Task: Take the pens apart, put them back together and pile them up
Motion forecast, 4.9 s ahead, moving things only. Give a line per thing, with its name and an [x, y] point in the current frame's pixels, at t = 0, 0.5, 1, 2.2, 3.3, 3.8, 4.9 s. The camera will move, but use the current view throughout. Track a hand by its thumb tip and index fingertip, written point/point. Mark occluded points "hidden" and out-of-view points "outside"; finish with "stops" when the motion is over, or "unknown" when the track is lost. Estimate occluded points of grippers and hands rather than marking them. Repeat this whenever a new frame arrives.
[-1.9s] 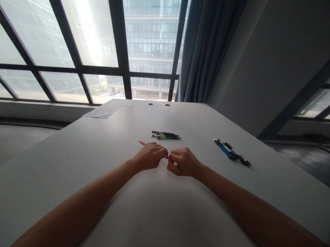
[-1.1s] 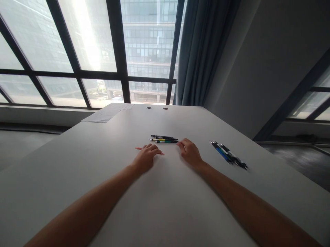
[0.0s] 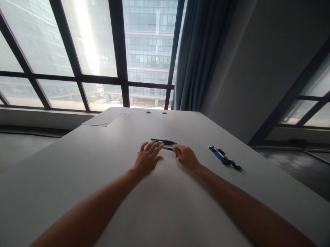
green pen with black grip: [162, 147] [160, 155] [162, 157] [160, 157] [160, 158] [159, 159] [159, 160]
left hand: [162, 156]/[165, 146] [162, 157]/[163, 156] [164, 157]/[164, 157] [163, 158]/[163, 159] stops
right hand: [174, 149]/[173, 152] [176, 150]/[174, 153] [175, 152]/[172, 163] [171, 158]/[171, 162] stops

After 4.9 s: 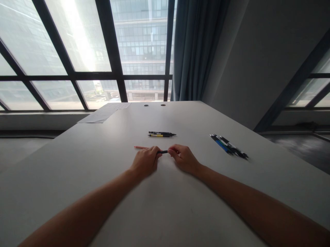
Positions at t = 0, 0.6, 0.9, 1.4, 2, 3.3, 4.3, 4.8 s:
green pen with black grip: [156, 153] [156, 153] [156, 154] [155, 152] [156, 154] [139, 145] [154, 155] [154, 155]
small silver pen tip cone: hidden [170, 151] [171, 150] [168, 149] [170, 152] [182, 144] [185, 145] [187, 146]
left hand: [160, 154]/[160, 153] [159, 154]/[160, 153] [159, 154]/[160, 153] [164, 155]/[161, 149] [162, 154]/[163, 152] [147, 143]/[145, 145] [162, 154]/[161, 153] [161, 155]/[162, 155]
right hand: [169, 150]/[169, 154] [169, 153]/[169, 152] [170, 152]/[168, 149] [167, 152]/[166, 151] [165, 154]/[165, 152] [183, 144]/[181, 144] [170, 150]/[171, 149] [171, 151]/[169, 153]

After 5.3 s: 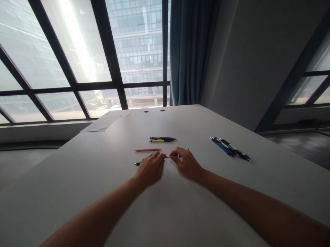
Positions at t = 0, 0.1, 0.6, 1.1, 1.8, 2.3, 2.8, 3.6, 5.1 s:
green pen with black grip: [150, 162] [149, 162] [147, 164] [145, 163] [149, 163] [150, 162] [149, 163] [148, 160] [145, 176]
small pen spring: hidden hidden hidden [170, 155] [170, 159] [170, 158] [172, 155] hidden [183, 156]
thin pen ink refill: [167, 158] [167, 159] [166, 160] [164, 158] hidden hidden hidden [164, 158] [167, 174]
left hand: [163, 161]/[167, 158] [165, 161]/[165, 161] [165, 160]/[163, 163] [162, 159]/[161, 161] [165, 161]/[165, 161] [166, 161]/[166, 162] [166, 162]/[166, 158] [161, 162]/[167, 156] [165, 174]/[162, 175]
right hand: [171, 157]/[170, 157] [171, 158]/[169, 159] [170, 159]/[168, 159] [175, 155]/[173, 156] [171, 158]/[170, 160] [171, 158]/[170, 161] [176, 156]/[176, 157] [178, 153]/[177, 153] [170, 174]/[169, 175]

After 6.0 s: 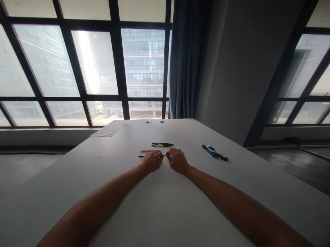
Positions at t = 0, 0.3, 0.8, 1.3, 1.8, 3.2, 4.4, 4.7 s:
thin pen ink refill: [164, 155] [164, 156] [163, 156] [168, 155] [168, 156] hidden [173, 158] [173, 158]
left hand: [163, 157]/[163, 158] [162, 157]/[163, 158] [162, 158]/[162, 160] [162, 157]/[163, 158] [161, 156]/[162, 156] [155, 157]/[160, 149] [155, 155]/[159, 148] [161, 158]/[165, 149]
right hand: [167, 155]/[167, 156] [168, 156]/[167, 157] [168, 156]/[167, 157] [176, 153]/[174, 155] [174, 155]/[173, 156] [162, 174]/[159, 168] [170, 156]/[169, 151] [166, 157]/[168, 155]

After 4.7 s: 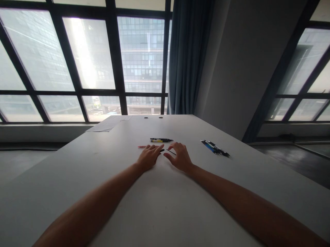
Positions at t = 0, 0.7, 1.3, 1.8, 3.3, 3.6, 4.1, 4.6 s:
green pen with black grip: [154, 154] [157, 151] [157, 153] [151, 154] [151, 152] [152, 152] [150, 147] [153, 149]
thin pen ink refill: [173, 153] [173, 153] [173, 153] [173, 153] [170, 150] [167, 150] hidden hidden
left hand: [160, 153]/[164, 144] [160, 152]/[161, 149] [159, 154]/[160, 152] [154, 154]/[153, 151] [156, 150]/[157, 149] [158, 152]/[160, 148] [155, 146]/[157, 142] [156, 150]/[159, 146]
right hand: [165, 153]/[167, 150] [170, 152]/[168, 150] [169, 153]/[168, 152] [184, 141]/[182, 141] [175, 150]/[173, 151] [173, 150]/[170, 151] [178, 149]/[176, 146] [176, 150]/[176, 151]

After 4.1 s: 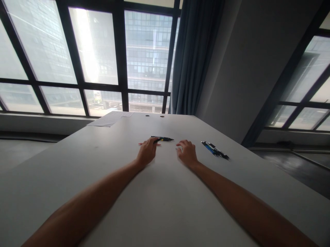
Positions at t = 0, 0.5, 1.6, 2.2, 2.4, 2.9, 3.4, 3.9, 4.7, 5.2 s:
green pen with black grip: [151, 144] [154, 147] [154, 149] stops
small pen spring: hidden [176, 149] [170, 147] [169, 149] [169, 149] [170, 149] [169, 149] [169, 150] hidden hidden
left hand: [156, 144]/[158, 139] [156, 147]/[160, 144] [157, 151]/[163, 146] [157, 151]/[162, 148] [158, 152]/[163, 148] [159, 152]/[163, 149] [159, 152]/[164, 149] [159, 152]/[164, 150] [162, 153]/[163, 147] [161, 151]/[163, 150]
right hand: [178, 148]/[176, 145] [177, 149]/[176, 150] [173, 148]/[170, 149] [174, 149]/[171, 149] [174, 149]/[171, 149] [172, 149]/[170, 147] [170, 151]/[169, 148] [170, 150]/[169, 150] [186, 142]/[183, 138] [183, 148]/[182, 149]

